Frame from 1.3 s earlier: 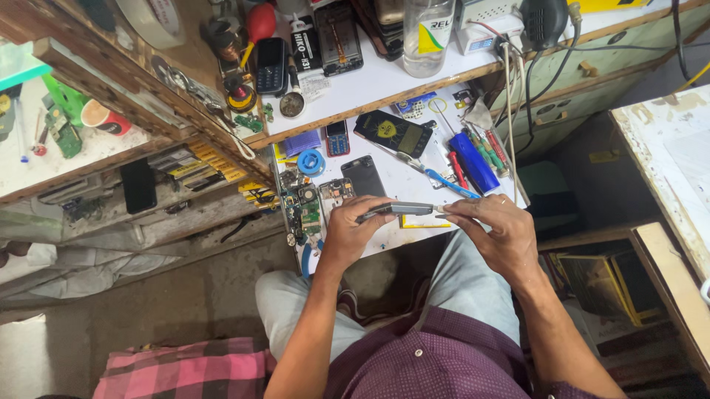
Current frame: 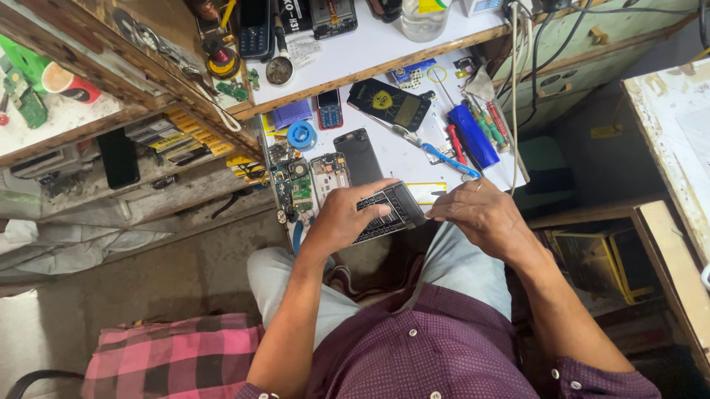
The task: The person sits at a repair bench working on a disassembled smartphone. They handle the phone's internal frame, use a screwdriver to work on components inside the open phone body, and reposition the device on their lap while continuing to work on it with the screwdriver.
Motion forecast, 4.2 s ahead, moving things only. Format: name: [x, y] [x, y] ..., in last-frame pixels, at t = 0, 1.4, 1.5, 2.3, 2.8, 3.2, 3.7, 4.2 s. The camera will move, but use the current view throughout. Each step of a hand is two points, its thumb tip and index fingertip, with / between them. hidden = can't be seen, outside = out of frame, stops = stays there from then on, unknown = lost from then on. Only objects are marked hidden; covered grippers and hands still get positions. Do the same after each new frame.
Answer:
black battery activation board: [388, 212] [401, 209] [402, 210] [373, 175] [378, 177] [380, 177] [407, 185] [404, 185]
yellow-edged phone battery: [427, 193] [427, 193] [427, 193] [414, 195] [417, 200] [427, 209] [460, 235] [456, 231]
white charging cable: [516, 161] [515, 158] [515, 158] [504, 181] stops
left hand: [389, 213]/[394, 181] [414, 236]/[404, 172] [414, 234]/[403, 171] [386, 202]/[370, 141] [390, 201]/[375, 141] [395, 201]/[378, 141] [416, 211]/[414, 145] [418, 217]/[422, 147]
right hand: [447, 219]/[433, 211] [450, 216]/[443, 208] [448, 216]/[443, 207] [419, 216]/[410, 189] [421, 208]/[413, 190] [449, 210]/[435, 198] [463, 230]/[456, 220] [461, 225]/[452, 217]

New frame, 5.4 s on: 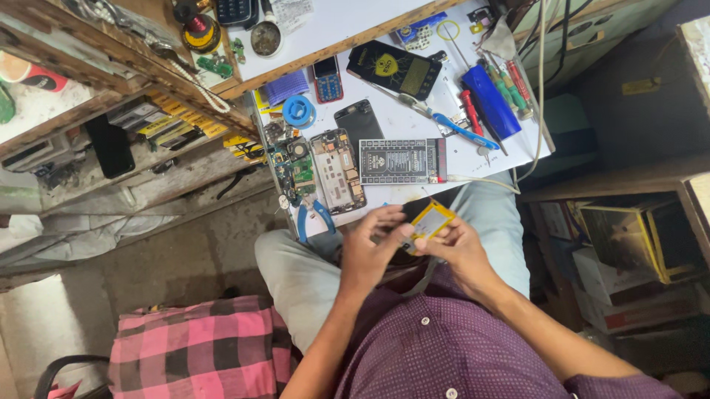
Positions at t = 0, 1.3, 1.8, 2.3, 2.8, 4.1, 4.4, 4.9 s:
black battery activation board: [403, 161] [403, 161] [406, 158] [420, 160] [426, 158] [418, 157] stops
yellow-edged phone battery: [430, 222] [459, 142] [448, 135] [460, 120] [460, 124] [410, 114] stops
black phone display panel: [358, 123] [358, 123] [358, 123] [358, 123] [358, 123] [360, 131] [357, 119] [350, 107]
left hand: [405, 230]/[396, 211] [362, 165]/[354, 151] [371, 147]/[368, 131] [389, 159]/[382, 134] [388, 172]/[388, 130] [387, 170]/[385, 151] [378, 153]/[379, 137] [365, 137]/[369, 117]
right hand: [410, 234]/[411, 205] [453, 129]/[445, 114] [436, 117]/[430, 104] [452, 104]/[447, 93] [455, 107]/[450, 94] [399, 184]/[392, 99] [398, 184]/[392, 100] [399, 184]/[388, 106]

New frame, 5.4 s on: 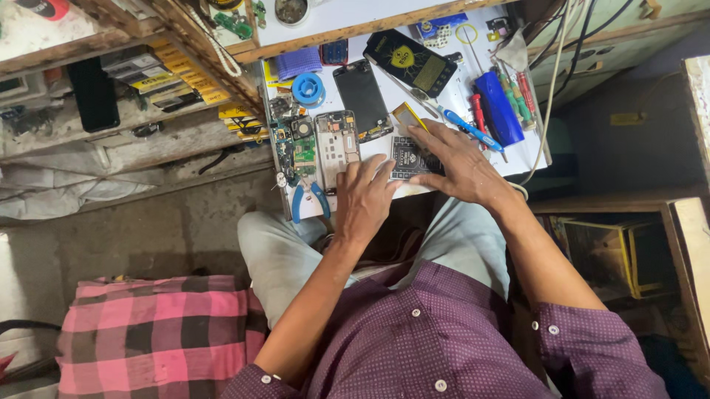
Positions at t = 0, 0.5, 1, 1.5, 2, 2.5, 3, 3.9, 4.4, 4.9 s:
yellow-edged phone battery: [408, 119] [432, 129] [428, 141] [429, 141] [436, 135] [438, 138] [439, 140] [437, 136] [437, 142] [437, 143]
left hand: [401, 183]/[392, 160] [402, 185]/[390, 158] [404, 184]/[392, 160] [402, 185]/[394, 164] [411, 165]/[402, 157] [408, 160]/[400, 156] [402, 159]/[398, 155] [400, 156]/[404, 147] stops
right hand: [397, 179]/[394, 112] [414, 122]/[409, 97] [411, 135]/[401, 122] [413, 136]/[402, 125] [427, 124]/[415, 110] [430, 127]/[418, 111] [431, 138]/[422, 114] [442, 144]/[437, 141] [441, 154]/[436, 151] [442, 154]/[436, 150]

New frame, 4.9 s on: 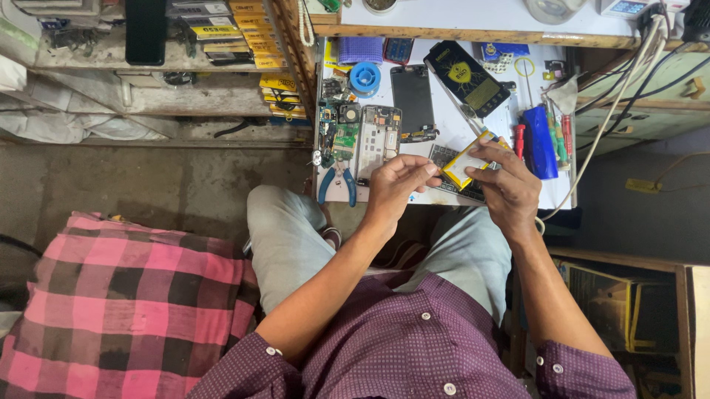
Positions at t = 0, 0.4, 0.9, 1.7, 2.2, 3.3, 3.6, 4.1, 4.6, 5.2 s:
yellow-edged phone battery: [470, 162] [470, 161] [466, 162] [469, 163] [464, 160] [453, 160] stops
left hand: [432, 164]/[433, 161] [434, 165]/[433, 160] [433, 166]/[431, 162] [440, 160]/[438, 150] [426, 173]/[425, 168] [409, 207]/[415, 188] [407, 209]/[415, 187] [407, 209]/[418, 184] [410, 209]/[423, 182] [406, 209]/[422, 179]
right hand: [471, 174]/[469, 168] [472, 173]/[467, 168] [468, 173]/[465, 168] [475, 168]/[473, 161] [464, 146]/[458, 136] [443, 144]/[438, 136] stops

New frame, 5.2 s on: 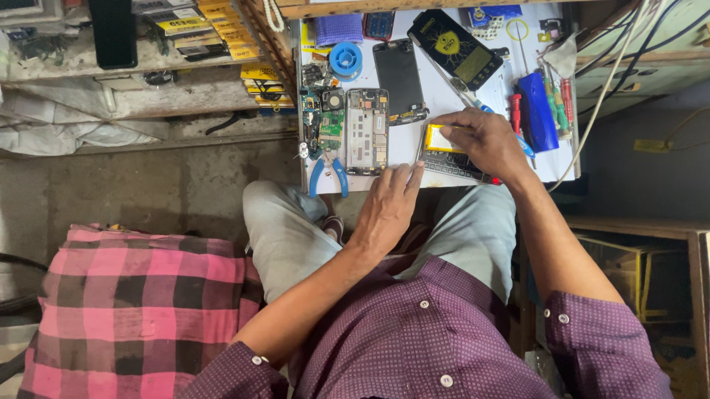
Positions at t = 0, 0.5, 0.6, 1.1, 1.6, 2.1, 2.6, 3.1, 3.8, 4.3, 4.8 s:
yellow-edged phone battery: [447, 139] [447, 139] [448, 139] [449, 139] [460, 145] stops
white charging cable: [572, 162] [572, 162] [572, 162] [572, 162] [572, 162] [572, 162] [580, 163] [590, 161] [608, 144] stops
left hand: [404, 193]/[417, 160] [407, 197]/[415, 161] [408, 196]/[415, 161] [412, 205]/[415, 165] [407, 203]/[410, 165] [420, 176]/[429, 143] [437, 158]/[458, 113] [436, 159]/[457, 115] [431, 162]/[450, 122] stops
right hand: [433, 126]/[426, 115] [433, 127]/[426, 115] [431, 128]/[425, 114] [435, 134]/[426, 112] [511, 158]/[516, 148] [498, 191]/[507, 177] [494, 186]/[501, 170] [494, 186]/[500, 169] [515, 179]/[495, 140] [519, 188]/[486, 163] [519, 171]/[502, 127]

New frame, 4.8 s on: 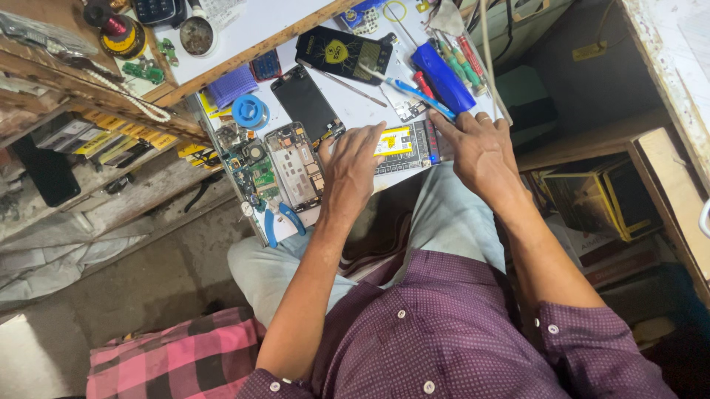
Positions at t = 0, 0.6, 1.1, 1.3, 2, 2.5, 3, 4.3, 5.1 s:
blue and white toothbrush: [410, 91] [404, 99] [426, 46] [444, 44] [464, 65] stops
left hand: [381, 158]/[380, 120] [382, 155]/[384, 123] [384, 151]/[388, 120] [386, 153]/[387, 121] [360, 175]/[345, 145] [365, 191]/[345, 148] [363, 186]/[353, 133] [310, 163]/[299, 140] [301, 204]/[296, 197]
right hand: [461, 137]/[426, 103] [415, 104]/[418, 91] [421, 57]/[439, 62] [430, 46]/[450, 45] [468, 148]/[468, 138] [451, 160]/[455, 142] [451, 159]/[453, 142] [457, 158]/[457, 142] [335, 219]/[333, 172]

